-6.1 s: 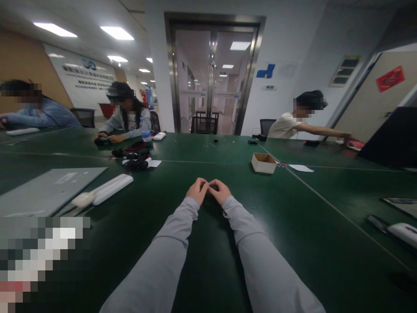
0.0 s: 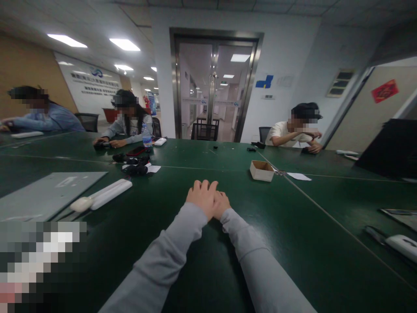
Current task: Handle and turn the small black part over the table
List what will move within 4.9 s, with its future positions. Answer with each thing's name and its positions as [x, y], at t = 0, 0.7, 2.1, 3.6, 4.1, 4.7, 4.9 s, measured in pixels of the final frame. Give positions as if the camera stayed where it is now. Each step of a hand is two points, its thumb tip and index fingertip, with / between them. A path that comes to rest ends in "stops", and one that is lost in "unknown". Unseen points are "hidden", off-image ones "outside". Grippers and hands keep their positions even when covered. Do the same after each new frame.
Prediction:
left hand: [220, 199]/[219, 183] [210, 186]/[209, 185] [210, 184]/[207, 189] [208, 184]/[207, 181] stops

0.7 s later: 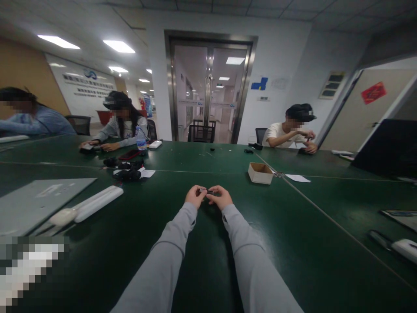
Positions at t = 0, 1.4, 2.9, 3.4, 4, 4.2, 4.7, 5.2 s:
right hand: [207, 197]/[210, 192] [212, 196]/[212, 188] stops

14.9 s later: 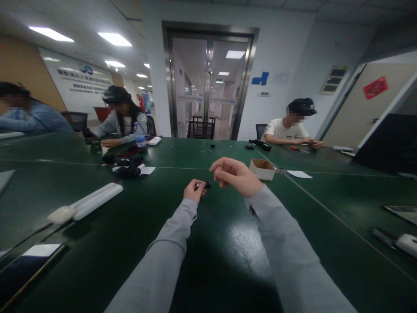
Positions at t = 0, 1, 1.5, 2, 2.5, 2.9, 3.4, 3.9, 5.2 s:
left hand: [205, 181]/[203, 183] [209, 184]/[207, 183] [206, 181]/[204, 187] [205, 181]/[204, 189] [205, 180]/[203, 193] [209, 186]/[206, 186] [208, 185]/[204, 189] [205, 182]/[202, 194] [208, 184]/[206, 192]
right hand: [213, 174]/[211, 173] [213, 186]/[214, 182] [213, 187]/[214, 182] [212, 189]/[214, 183] [212, 190]/[213, 183] [213, 186]/[215, 183] stops

